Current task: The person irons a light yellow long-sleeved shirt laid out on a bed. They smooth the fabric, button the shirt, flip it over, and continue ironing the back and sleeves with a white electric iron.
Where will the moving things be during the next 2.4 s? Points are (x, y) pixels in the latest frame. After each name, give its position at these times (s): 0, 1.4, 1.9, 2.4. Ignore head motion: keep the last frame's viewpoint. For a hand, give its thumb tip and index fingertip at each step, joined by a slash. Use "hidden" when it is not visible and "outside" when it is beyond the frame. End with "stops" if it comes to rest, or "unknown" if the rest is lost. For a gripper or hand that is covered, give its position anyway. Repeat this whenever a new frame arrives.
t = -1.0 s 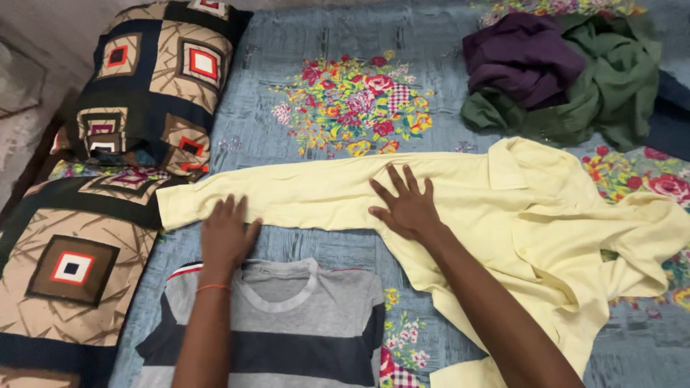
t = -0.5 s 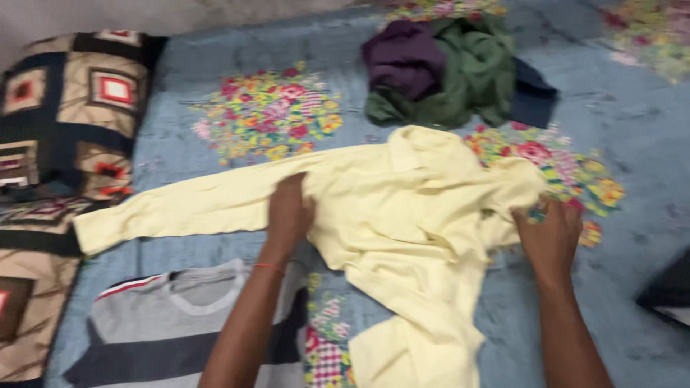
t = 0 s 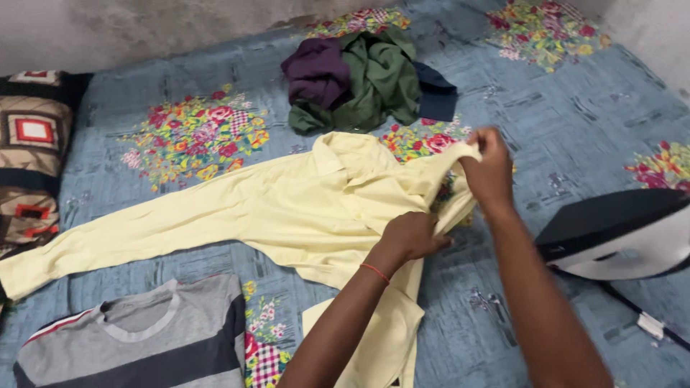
light yellow long-sleeved shirt: (345, 224) (335, 230) (327, 236) (362, 211)
left hand: (451, 243)/(432, 230) (416, 174)/(408, 153) (414, 181)/(408, 157) (371, 231)/(356, 213)
right hand: (461, 152)/(472, 143) outside (653, 220)/(640, 184) outside

